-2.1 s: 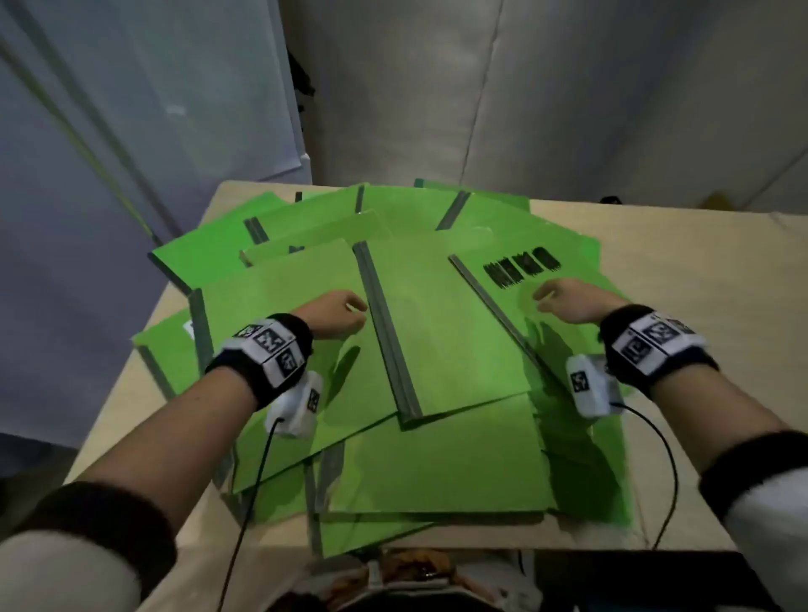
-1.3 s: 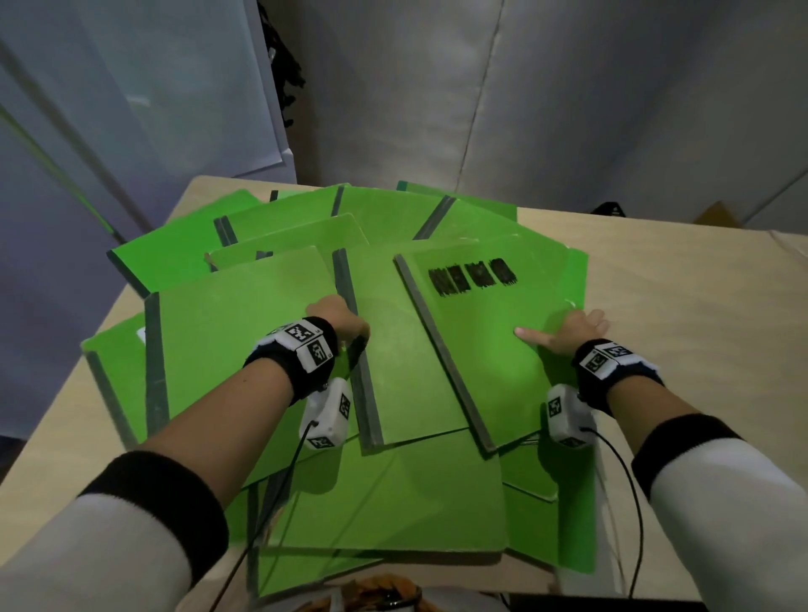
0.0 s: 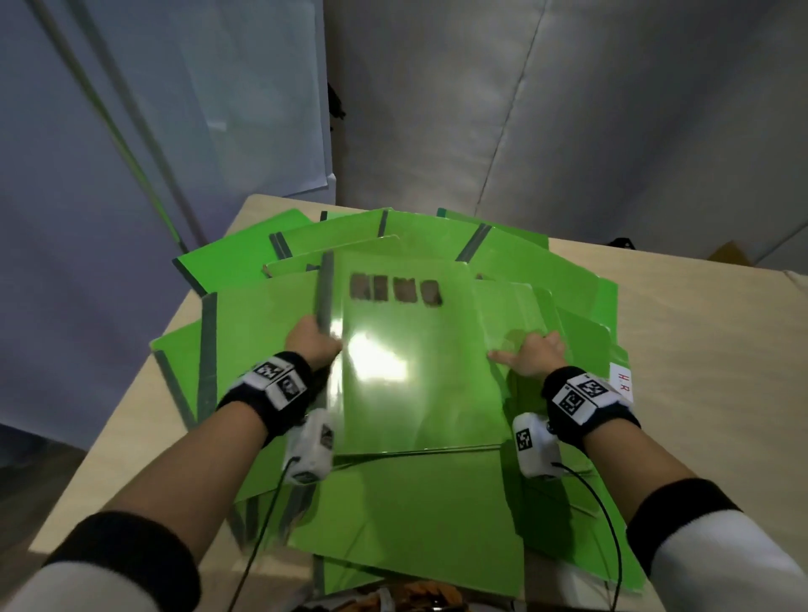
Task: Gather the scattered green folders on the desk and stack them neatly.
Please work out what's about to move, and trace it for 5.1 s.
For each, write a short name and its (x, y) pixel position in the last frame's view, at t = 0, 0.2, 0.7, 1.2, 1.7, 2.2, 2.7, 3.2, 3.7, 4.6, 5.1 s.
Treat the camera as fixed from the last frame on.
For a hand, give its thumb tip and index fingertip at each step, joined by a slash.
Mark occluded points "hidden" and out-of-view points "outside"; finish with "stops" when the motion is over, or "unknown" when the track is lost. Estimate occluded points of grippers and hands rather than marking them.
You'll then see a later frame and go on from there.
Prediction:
stack of green folders with black scribbles on the cover: (407, 353) (353, 357) (372, 370) (383, 364) (384, 363) (357, 374) (360, 376) (381, 389) (386, 376) (393, 388) (383, 379)
green folder labeled HR: (603, 416) (603, 416) (603, 416) (603, 416) (603, 416) (603, 416) (603, 416) (603, 416) (548, 400) hidden hidden
left hand: (341, 347)/(326, 340) (285, 368)/(248, 355) (298, 371)/(275, 352) (303, 360)/(289, 346) (317, 358)/(274, 329) (287, 371)/(269, 337) (300, 369)/(275, 342) (327, 371)/(285, 337) (328, 360)/(314, 340) (346, 372)/(307, 347) (340, 363)/(323, 356)
right hand: (490, 354)/(521, 352) (461, 355)/(497, 338) (500, 322)/(507, 307) (524, 331)/(560, 338) (475, 334)/(473, 330) (497, 352)/(546, 347) (437, 351)/(467, 330) (486, 360)/(482, 334) (497, 366)/(536, 336) (492, 366)/(490, 386) (450, 359)/(494, 342)

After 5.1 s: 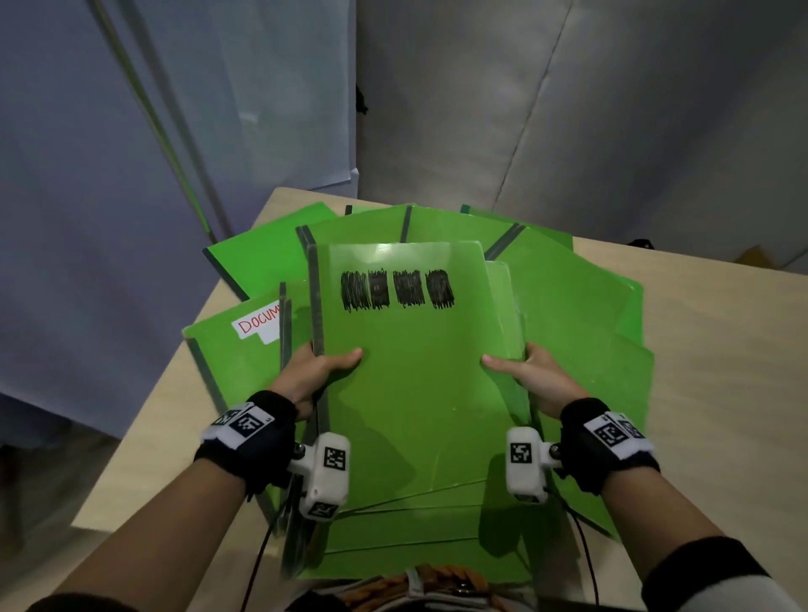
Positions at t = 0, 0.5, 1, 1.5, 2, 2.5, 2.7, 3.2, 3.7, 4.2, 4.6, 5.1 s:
stack of green folders with black scribbles on the cover: (410, 372) (444, 163) (447, 281) (403, 357) (382, 384) (383, 367) (395, 353) (401, 312) (383, 334) (389, 386) (405, 374) (431, 356)
bright green folder with dark spine: (633, 310) (633, 310) (633, 310) (633, 310) (633, 310) (633, 310) (633, 310) (633, 310) (633, 310) (633, 310) (633, 310) (541, 257)
left hand: (370, 355)/(350, 348) (364, 210)/(343, 173) (401, 291)/(357, 255) (370, 336)/(328, 346) (339, 356)/(303, 356) (335, 341)/(290, 321) (341, 327)/(307, 312) (359, 269)/(325, 279) (333, 308)/(317, 307) (351, 366)/(328, 369) (360, 356)/(355, 361) (386, 342)/(371, 353)
right hand: (478, 354)/(520, 339) (544, 206)/(582, 162) (488, 306)/(523, 268) (441, 333)/(483, 320) (531, 339)/(563, 323) (513, 355)/(565, 335) (495, 333)/(536, 317) (489, 302)/(488, 287) (455, 287)/(469, 306) (454, 358)/(481, 361) (573, 382)/(652, 395) (516, 360)/(542, 342)

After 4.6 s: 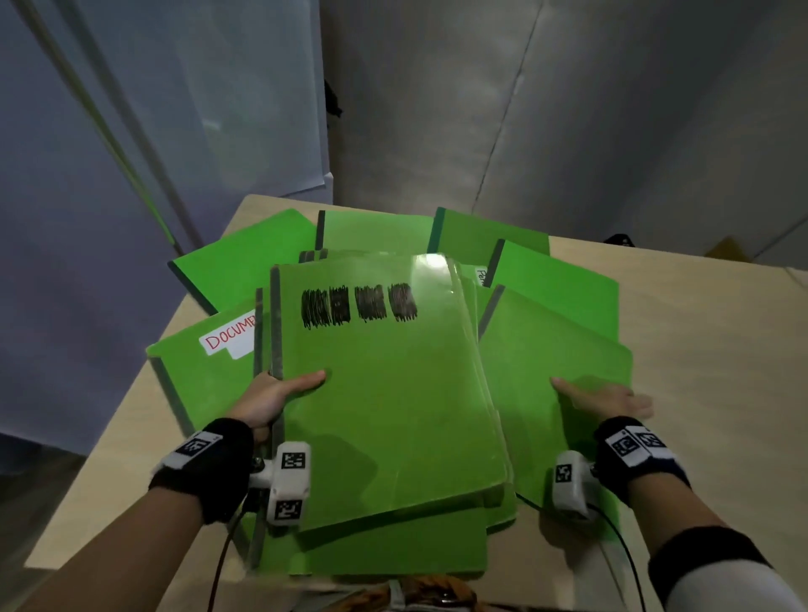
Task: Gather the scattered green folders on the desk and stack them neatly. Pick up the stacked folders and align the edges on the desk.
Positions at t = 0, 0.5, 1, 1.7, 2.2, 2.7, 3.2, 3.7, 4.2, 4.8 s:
stack of green folders with black scribbles on the cover: (379, 385) (407, 365) (400, 367) (393, 378) (414, 275) (421, 281) (406, 259) (320, 372) (342, 374) (367, 387)
bright green folder with dark spine: (558, 290) (509, 266) (506, 270) (470, 309) stops
left hand: (331, 369)/(328, 374) (360, 353)/(346, 363) (353, 353)/(286, 332) (353, 364)/(295, 340) (344, 271)/(266, 199) (362, 275)/(322, 212) (353, 262)/(299, 243) (271, 346)/(234, 352) (293, 342)/(258, 350) (271, 337)/(270, 359)
right hand: (550, 384)/(629, 393) (493, 364)/(519, 344) (500, 361)/(531, 360) (438, 361)/(460, 372) (470, 272)/(513, 262) (476, 279)/(510, 229) (446, 291)/(468, 267) (366, 356)/(392, 364) (380, 354)/(435, 338) (412, 363)/(458, 352)

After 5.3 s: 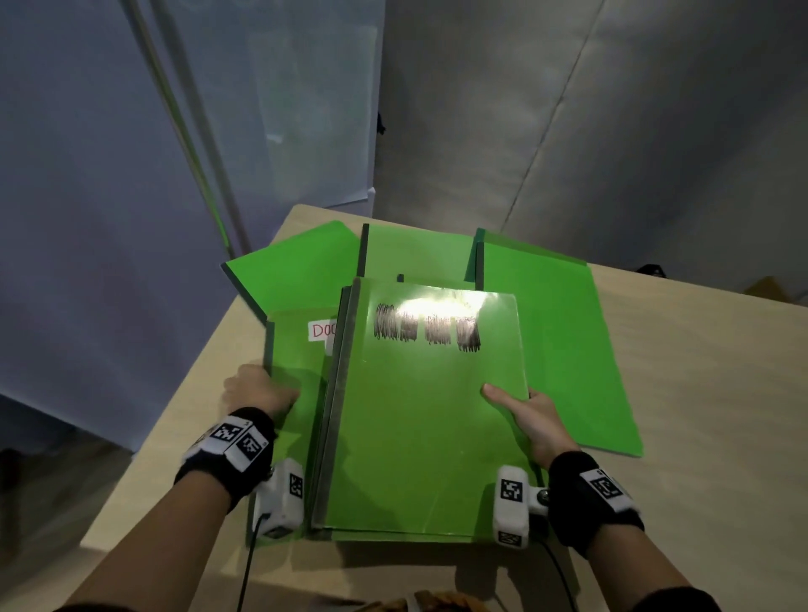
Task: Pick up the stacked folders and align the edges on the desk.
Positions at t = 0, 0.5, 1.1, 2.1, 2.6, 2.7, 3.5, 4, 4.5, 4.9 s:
stack of green folders with black scribbles on the cover: (427, 404) (466, 393) (479, 371) (456, 391) (448, 405) (447, 403) (426, 390) (401, 358) (402, 360) (431, 411)
green folder labeled DOCUMENT: (300, 397) (353, 392) hidden hidden hidden hidden hidden hidden hidden hidden
bright green folder with dark spine: (297, 275) (297, 275) (297, 275) (297, 275) (297, 275) (297, 275) (297, 275) (290, 253) (305, 233) (343, 248)
bright green folder with dark spine: (562, 343) (562, 343) (562, 343) (561, 309) hidden hidden hidden hidden hidden hidden
darker green folder with teal spine: (524, 246) (524, 246) (524, 246) (524, 246) (524, 246) (524, 246) (502, 289) (305, 289) (303, 280) hidden
pale green folder with gray spine: (419, 255) (419, 255) (419, 255) (419, 255) (419, 255) (419, 255) (419, 255) (419, 255) (391, 241) (427, 268)
left hand: (303, 394)/(276, 390) (360, 373)/(351, 363) (440, 328)/(387, 340) (411, 385)/(397, 379) (417, 374)/(356, 361) (411, 372)/(351, 359) (370, 385)/(361, 361) (355, 337)/(311, 331) (353, 336)/(310, 317) (388, 376)/(339, 352)
right hand: (480, 385)/(517, 383) (523, 381)/(560, 386) (526, 342)/(564, 349) (544, 396)/(582, 381) (519, 400)/(545, 403) (511, 399)/(535, 396) (515, 383)/(531, 351) (459, 326)/(474, 333) (434, 321)/(463, 321) (468, 370)/(489, 377)

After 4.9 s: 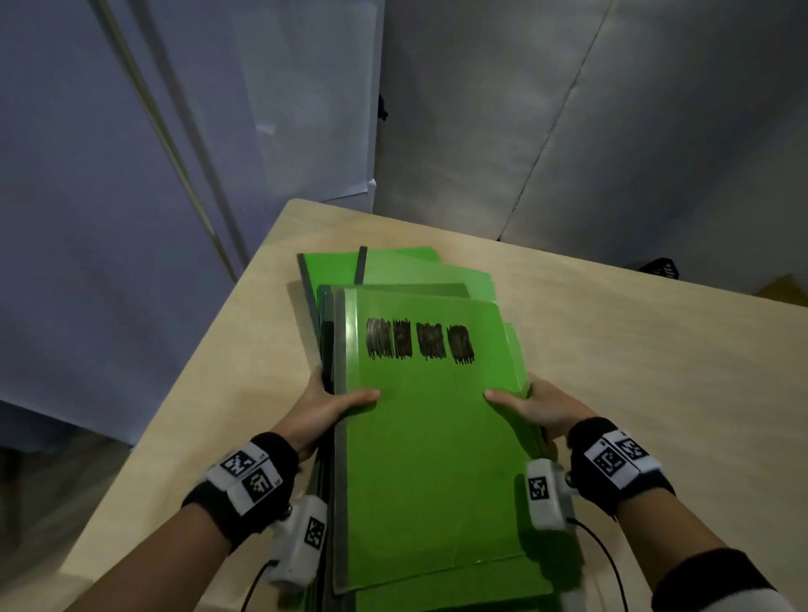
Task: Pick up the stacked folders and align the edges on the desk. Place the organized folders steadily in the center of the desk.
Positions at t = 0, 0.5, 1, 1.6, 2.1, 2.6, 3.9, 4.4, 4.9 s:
stack of green folders with black scribbles on the cover: (429, 429) (435, 449) (476, 329) (495, 315) (491, 318) (524, 318) (519, 330) (504, 305) (498, 298)
bright green folder with dark spine: (328, 271) (341, 181) (363, 32) outside hidden hidden hidden hidden hidden
pale green folder with gray spine: (427, 275) (427, 272) (561, 20) outside hidden hidden hidden hidden hidden
left hand: (382, 397)/(333, 361) (387, 446)/(350, 375) (405, 349)/(368, 266) (439, 332)/(397, 244) (450, 250)/(369, 173) (487, 284)/(449, 214) (372, 174)/(453, 198) (449, 294)/(422, 251) (452, 306)/(420, 240)
right hand: (469, 387)/(491, 390) (485, 418)/(522, 388) (544, 346)/(565, 310) (568, 344)/(602, 267) (643, 245)/(657, 199) (725, 262)/(681, 251) outside/(707, 187) (574, 300)/(588, 274) (555, 324)/(578, 285)

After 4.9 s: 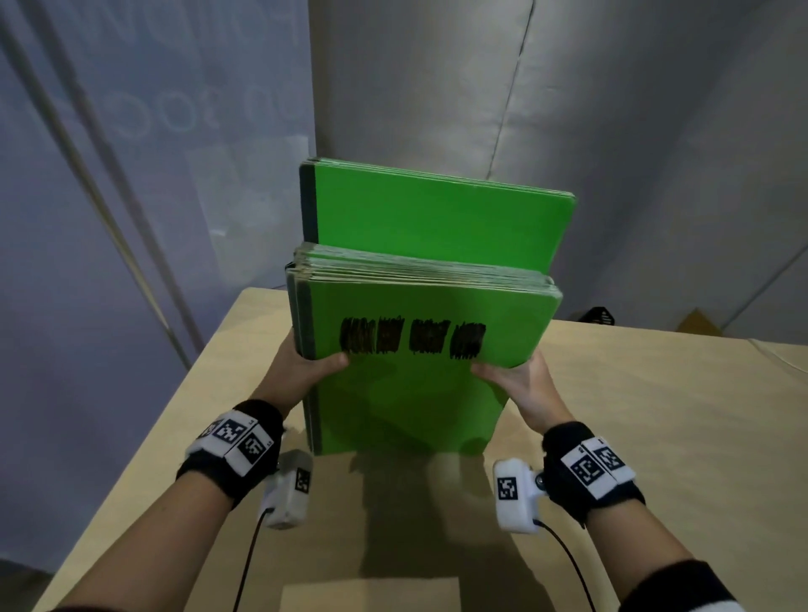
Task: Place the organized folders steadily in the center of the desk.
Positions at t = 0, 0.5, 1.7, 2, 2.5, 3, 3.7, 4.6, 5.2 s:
stack of green folders with black scribbles on the cover: (414, 353) (417, 358) (426, 360) (426, 360) (429, 359) (425, 362) (427, 361) (426, 358) (431, 350)
left hand: (359, 361)/(343, 312) (372, 347)/(340, 312) (376, 383)/(351, 358) (363, 383)/(356, 356) (373, 376)/(347, 330) (357, 365)/(347, 319) (372, 367)/(344, 337) (374, 414)/(357, 364) (368, 392)/(355, 349)
right hand: (470, 371)/(487, 336) (465, 363)/(486, 331) (462, 387)/(489, 358) (467, 404)/(486, 369) (468, 402)/(485, 373) (469, 390)/(496, 348) (466, 391)/(491, 358) (459, 416)/(492, 375) (466, 414)/(488, 376)

